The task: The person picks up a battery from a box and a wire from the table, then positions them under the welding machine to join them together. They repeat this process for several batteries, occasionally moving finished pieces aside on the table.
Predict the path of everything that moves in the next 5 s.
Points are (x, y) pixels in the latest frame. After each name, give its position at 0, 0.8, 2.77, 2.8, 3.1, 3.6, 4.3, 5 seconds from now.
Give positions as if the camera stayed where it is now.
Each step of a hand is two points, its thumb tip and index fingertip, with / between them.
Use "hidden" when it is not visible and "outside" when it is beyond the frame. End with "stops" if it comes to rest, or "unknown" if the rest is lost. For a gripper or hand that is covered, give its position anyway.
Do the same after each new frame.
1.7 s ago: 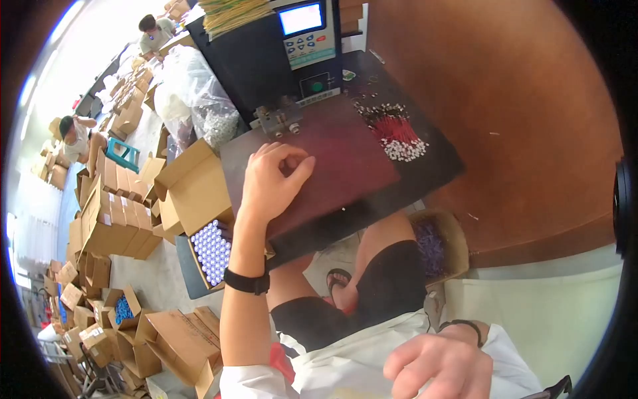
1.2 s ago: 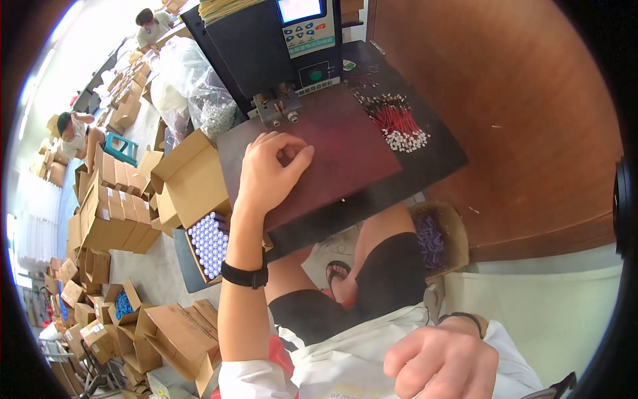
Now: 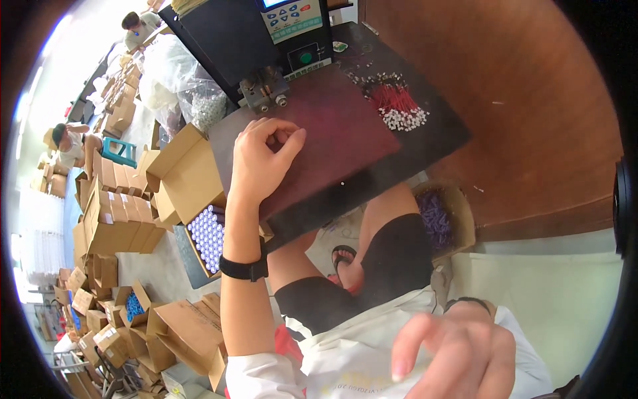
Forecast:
purple battery: hidden hidden (253, 142) (258, 136) (273, 131) (280, 124) (276, 123) hidden
red wire with white connector: hidden hidden (310, 104) (306, 104) (312, 103) (322, 100) (322, 95) (316, 95)
left hand: (296, 136)/(288, 132) (293, 134)/(286, 129) (261, 147)/(254, 142) (266, 142)/(257, 138) (282, 137)/(273, 137) (286, 134)/(278, 134) (285, 132)/(276, 130) unknown
right hand: outside (399, 131)/(411, 129) (335, 89)/(333, 97) (327, 91)/(325, 99) (330, 89)/(331, 99) (338, 86)/(340, 97) (342, 81)/(341, 96) (335, 82)/(334, 96)

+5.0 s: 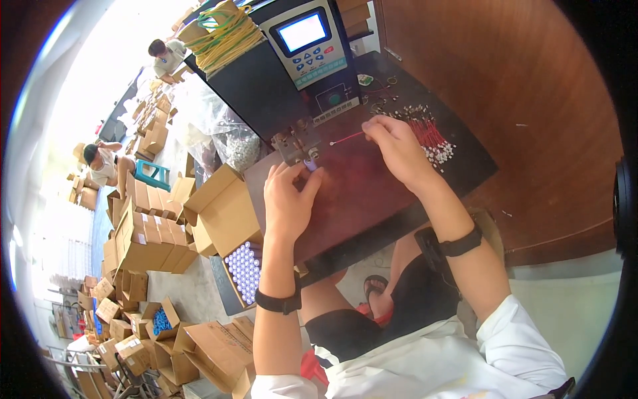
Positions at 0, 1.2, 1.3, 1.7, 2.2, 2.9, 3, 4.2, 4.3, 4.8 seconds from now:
red wire with white connector: (348, 138) (350, 138) (347, 133) (342, 137) (334, 151) (333, 149) (333, 149) (330, 161) stops
right hand: (365, 125)/(365, 138) (366, 125)/(366, 137) (365, 122)/(364, 133) (357, 129)/(353, 137) (349, 139)/(351, 144) (340, 137)/(347, 153) (340, 137)/(347, 153) (343, 168)/(348, 171) stops

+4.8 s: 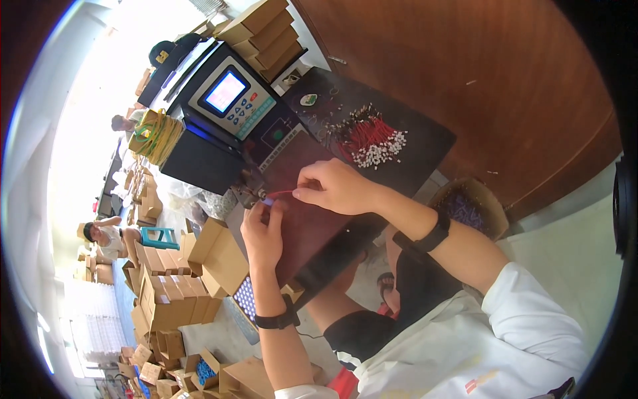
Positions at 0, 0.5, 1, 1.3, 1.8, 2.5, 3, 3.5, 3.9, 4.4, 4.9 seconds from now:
purple battery: (268, 201) (268, 204) (266, 203) (294, 209) (481, 202) hidden hidden hidden hidden hidden hidden
red wire with white connector: (285, 192) (285, 190) (284, 192) (312, 196) (474, 187) hidden hidden hidden hidden hidden hidden
purple battery: hidden hidden hidden hidden hidden hidden hidden (268, 218) (276, 197) stops
red wire with white connector: hidden hidden hidden hidden hidden hidden (407, 132) (329, 151) (301, 164) stops
left hand: (280, 203)/(276, 202) (281, 203)/(277, 205) (278, 205)/(272, 203) (300, 211)/(288, 208) (259, 288)/(254, 283) (274, 294)/(269, 293) (265, 292)/(254, 290) (277, 222)/(270, 222) (284, 204)/(275, 204) stops
right hand: (298, 195)/(306, 191) (300, 197)/(306, 191) (297, 199)/(303, 192) (331, 191)/(336, 188) (471, 181)/(475, 178) (406, 149)/(406, 145) (418, 129)/(415, 129) (340, 138)/(341, 143) (311, 154)/(311, 159) stops

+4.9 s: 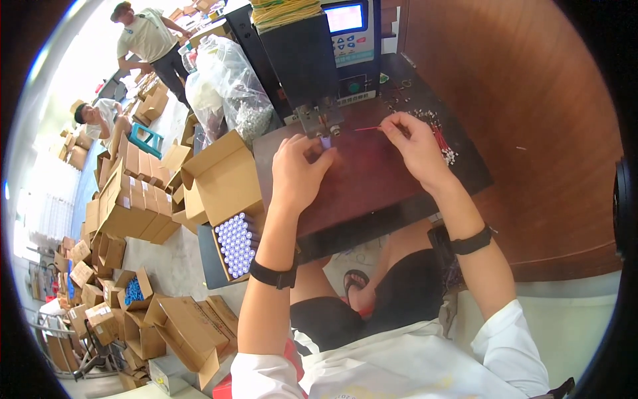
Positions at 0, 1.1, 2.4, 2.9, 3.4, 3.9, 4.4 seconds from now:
red wire with white connector: (369, 129) (348, 142) (351, 133) (345, 132) (345, 131) (342, 137) (334, 136)
right hand: (383, 125)/(380, 129) (362, 131)/(360, 135) (363, 128)/(361, 134) (354, 127)/(351, 133) (354, 126)/(352, 133) (352, 134)/(353, 139) (345, 135)/(353, 139)

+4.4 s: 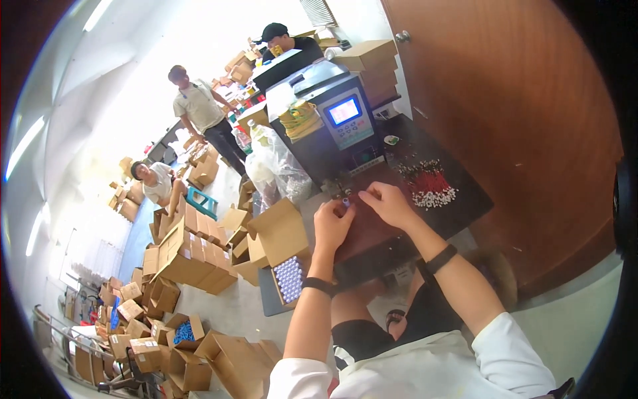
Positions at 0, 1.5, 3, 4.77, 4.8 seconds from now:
left hand: (352, 207)/(343, 205) (360, 213)/(351, 213) (352, 218)/(349, 220) (345, 230)/(340, 225) (345, 229)/(340, 224)
right hand: (362, 194)/(369, 196) (368, 194)/(372, 194) (449, 200)/(454, 196) (444, 217)/(449, 212) (445, 217)/(450, 212)

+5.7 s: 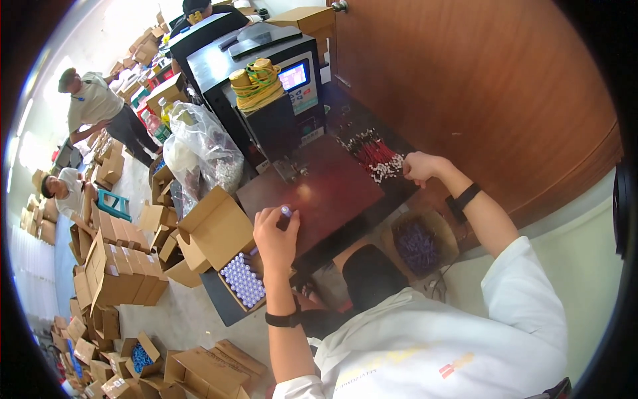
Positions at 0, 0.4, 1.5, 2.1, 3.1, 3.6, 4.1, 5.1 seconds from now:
purple battery: (285, 212) (285, 213) (298, 184) (299, 184) (302, 186) (294, 188) (297, 187) (300, 187)
red wire with white connector: hidden (412, 158) (328, 164) (328, 164) (331, 174) (315, 175) stops
left hand: (294, 213)/(287, 208) (294, 213)/(286, 208) (302, 189)/(290, 186) (303, 189)/(291, 187) (304, 192)/(291, 193) (302, 188)/(291, 187) (305, 189)/(298, 193) (307, 188)/(299, 189)
right hand: (412, 176)/(410, 176) (424, 157)/(421, 157) (341, 158)/(339, 164) (340, 157)/(339, 164) (340, 167)/(339, 170) (323, 170)/(324, 170) stops

